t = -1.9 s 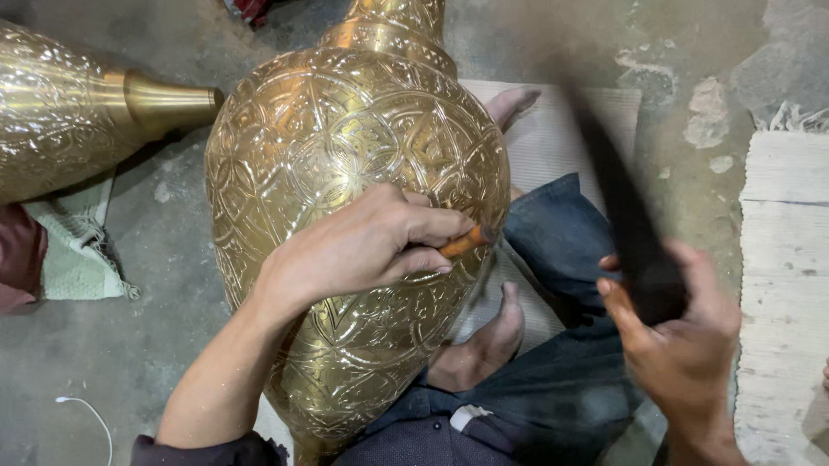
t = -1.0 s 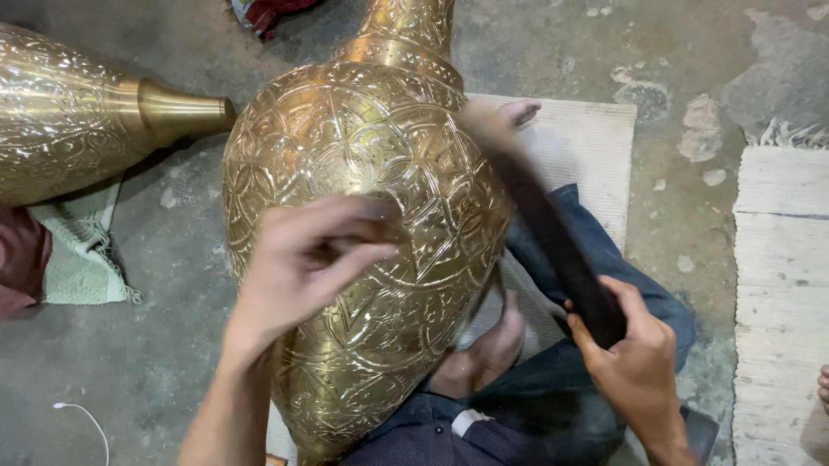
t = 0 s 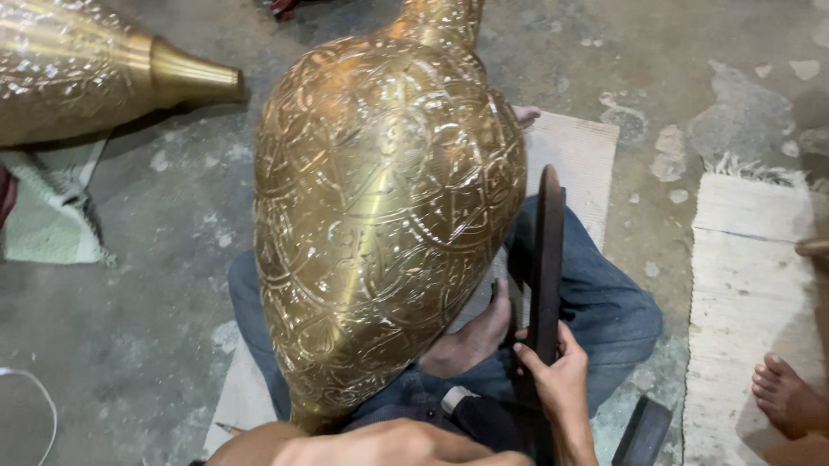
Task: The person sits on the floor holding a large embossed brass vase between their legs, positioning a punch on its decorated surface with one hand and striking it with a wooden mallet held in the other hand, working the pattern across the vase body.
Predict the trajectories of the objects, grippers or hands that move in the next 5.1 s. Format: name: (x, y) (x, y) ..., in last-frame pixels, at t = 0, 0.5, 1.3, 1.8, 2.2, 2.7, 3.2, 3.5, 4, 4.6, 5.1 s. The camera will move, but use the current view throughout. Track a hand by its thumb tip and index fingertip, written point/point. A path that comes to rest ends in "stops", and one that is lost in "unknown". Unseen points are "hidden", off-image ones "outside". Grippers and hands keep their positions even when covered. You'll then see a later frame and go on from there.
small orange-handled metal punch: hidden (359, 195) (425, 97) (488, 138) (477, 141) (475, 151) (475, 162) (474, 162) (473, 154) (472, 152) (470, 144)
long dark wooden mallet stick: (548, 268) (596, 256) (557, 220) (565, 254) (567, 244) (705, 273) (670, 232) (696, 225) (630, 189) (665, 160) (578, 145)
left hand: outside/(479, 452) (392, 210)/(385, 183) (435, 135)/(442, 84) (476, 166)/(527, 129) (465, 165)/(511, 125) (458, 174)/(506, 138) (456, 178)/(505, 158) (452, 178)/(501, 157) (453, 175)/(496, 152) (451, 172)/(491, 151) (458, 170)/(495, 143)
right hand: (518, 346)/(528, 326) (532, 335)/(541, 317) (568, 296)/(592, 269) (531, 318)/(555, 311) (545, 296)/(576, 288) (576, 285)/(601, 284) (561, 271)/(582, 272) (561, 258)/(579, 259) (557, 244)/(575, 240) (566, 232)/(583, 232) (574, 228)/(596, 221)

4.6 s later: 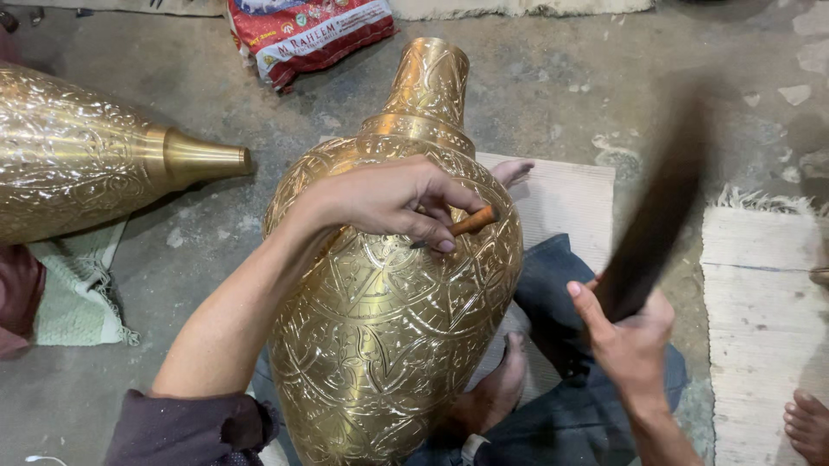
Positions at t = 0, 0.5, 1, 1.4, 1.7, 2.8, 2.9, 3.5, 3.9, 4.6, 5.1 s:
small orange-handled metal punch: (468, 224) (465, 219) (464, 216) (442, 223) (417, 175) (451, 223) (449, 221) (446, 219) (442, 216) (430, 214) (427, 215)
long dark wooden mallet stick: (658, 214) (572, 200) (564, 231) (584, 186) (712, 219) (535, 219) (649, 193) (655, 159) (506, 195) (532, 155) (516, 187)
left hand: (450, 245)/(486, 220) (456, 246)/(489, 216) (450, 243)/(483, 200) (433, 242)/(463, 202) (417, 207)/(436, 161) (440, 248)/(473, 208) (441, 248)/(474, 208) (435, 245)/(470, 203) (434, 244)/(467, 205) (427, 241)/(452, 202) (427, 240)/(435, 218)
right hand: (568, 286)/(586, 285) (577, 280)/(598, 273) (578, 269)/(600, 266) (586, 263)/(603, 247) (611, 273)/(631, 267) (567, 281)/(581, 259) (571, 268)/(584, 254) (570, 256)/(580, 234) (576, 257)/(576, 225) (581, 226)/(581, 196) (581, 219)/(573, 182)

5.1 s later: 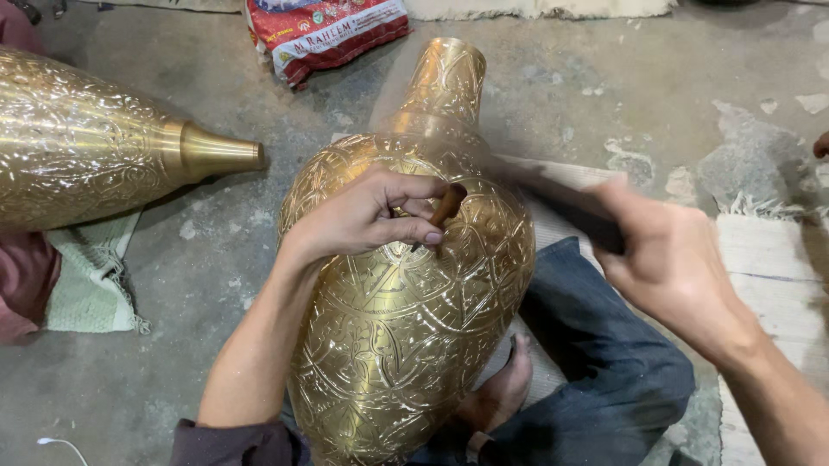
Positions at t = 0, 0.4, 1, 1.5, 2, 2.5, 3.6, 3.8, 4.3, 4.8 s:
small orange-handled metal punch: (442, 214) (436, 212) (427, 215) (431, 216) (429, 216) (426, 220) (441, 196) (452, 200) stops
long dark wooden mallet stick: (531, 188) (508, 159) (488, 142) (471, 170) (585, 92) (499, 124) (657, 116) (571, 141) (528, 151) (565, 156)
left hand: (442, 238)/(450, 217) (435, 239)/(453, 204) (432, 243)/(449, 208) (427, 240)/(445, 197) (430, 241)/(442, 202) (427, 244)/(437, 207) (451, 220)/(450, 170) (455, 226)/(462, 182) (459, 223)/(466, 175) (456, 222)/(472, 183)
right hand: (596, 222)/(590, 184) (592, 209)/(579, 187) (586, 192)/(576, 178) (580, 206)/(564, 178) (574, 181)/(568, 159) (582, 196)/(572, 166) (625, 224)/(630, 198) (640, 196)/(634, 172) (604, 213)/(592, 173) (592, 208)/(587, 177)

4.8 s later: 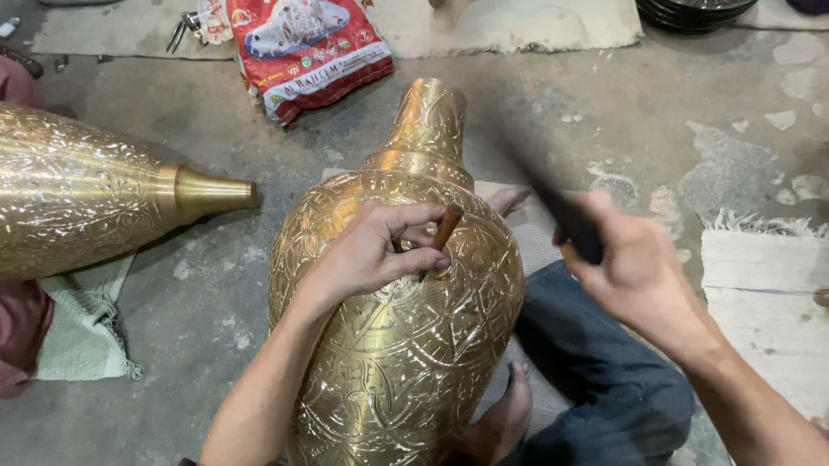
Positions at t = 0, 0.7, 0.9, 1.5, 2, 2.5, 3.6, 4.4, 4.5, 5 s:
small orange-handled metal punch: (443, 234) (448, 247) (451, 252) (467, 263) (471, 269) (475, 278) (480, 291) (480, 296) stops
long dark wooden mallet stick: (544, 188) (512, 201) (503, 223) (544, 252) (694, 232) (556, 247) (609, 304) (699, 346) (696, 335) (693, 337)
left hand: (443, 256)/(457, 217) (445, 279)/(457, 238) (448, 279)/(435, 261) (459, 288)/(484, 241) (462, 295)/(497, 261) (459, 305)/(491, 283) (463, 315)/(503, 294) (459, 314)/(496, 298) (461, 315)/(501, 300) (460, 320)/(496, 306)
right hand: (573, 236)/(566, 207) (581, 250)/(574, 224) (580, 268)/(577, 243) (574, 293)/(584, 270) (580, 299)/(593, 280) (576, 322)/(586, 296) (574, 338)/(592, 323) (580, 338)/(607, 326) (574, 342)/(609, 322) (570, 341)/(592, 328)

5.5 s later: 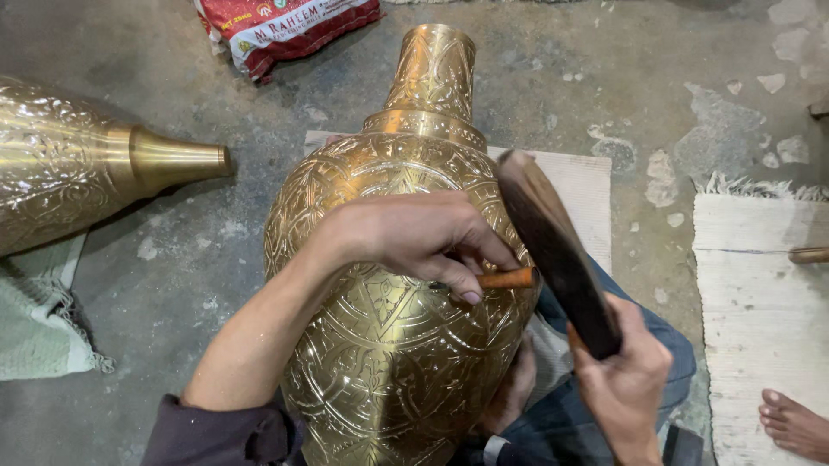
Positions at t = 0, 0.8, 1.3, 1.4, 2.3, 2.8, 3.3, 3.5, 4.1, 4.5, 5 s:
small orange-handled metal punch: (500, 280) (498, 287) (490, 287) (481, 279) (451, 198) (463, 210) (477, 202) (476, 202) (467, 203) (473, 217) (458, 209)
long dark wooden mallet stick: (560, 256) (577, 297) (627, 314) (528, 267) (546, 247) (561, 198) (540, 177) (686, 92) (637, 86) (529, 166) (674, 77)
left hand: (482, 304)/(517, 282) (474, 307)/(494, 299) (474, 310)/(511, 298) (452, 305)/(483, 283) (462, 224)/(462, 167) (463, 231)/(463, 213) (470, 230)/(485, 188) (478, 229)/(493, 180) (467, 232)/(476, 180) (483, 242)/(489, 193) (465, 235)/(465, 182)
right hand: (568, 325)/(584, 307) (573, 323)/(588, 309) (564, 320)/(585, 307) (561, 329)/(581, 300) (586, 314)/(594, 269) (642, 246)/(644, 213) (628, 234)/(628, 189) (628, 217)/(638, 173) (626, 207)/(621, 161) (649, 204)/(623, 169) (668, 198)/(683, 164)

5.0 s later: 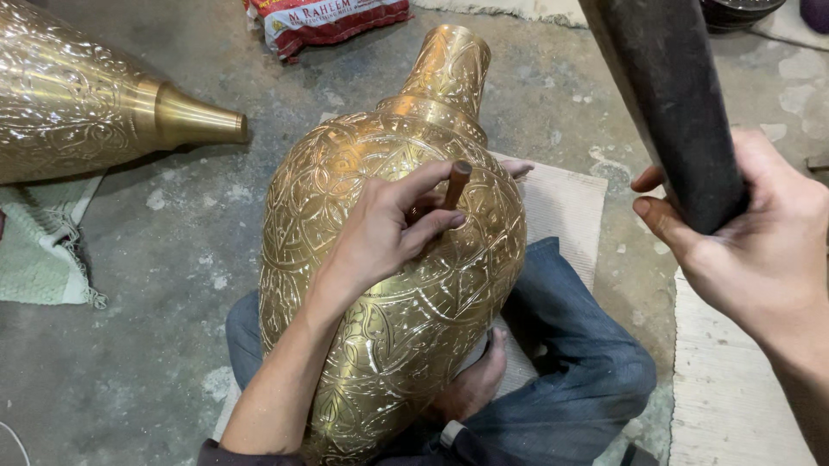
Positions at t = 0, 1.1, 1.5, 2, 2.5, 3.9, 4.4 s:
small orange-handled metal punch: (453, 192) (457, 202) (453, 201) (443, 211) (436, 209) (425, 218) (421, 224)
long dark wooden mallet stick: (663, 91) (515, 171) (530, 142) (498, 176) (603, 99) (489, 174) (459, 161)
left hand: (457, 217)/(464, 168) (462, 225)/(467, 189) (457, 224)/(462, 181) (451, 229)/(446, 203) (439, 225)/(440, 197) (432, 235)/(433, 213) (430, 239)/(428, 214)
right hand: (646, 203)/(662, 171) (626, 198)/(626, 159) (628, 188)/(615, 158) (637, 195)/(619, 153) (621, 178)/(625, 132) (628, 192)/(610, 162) (611, 202)/(605, 153)

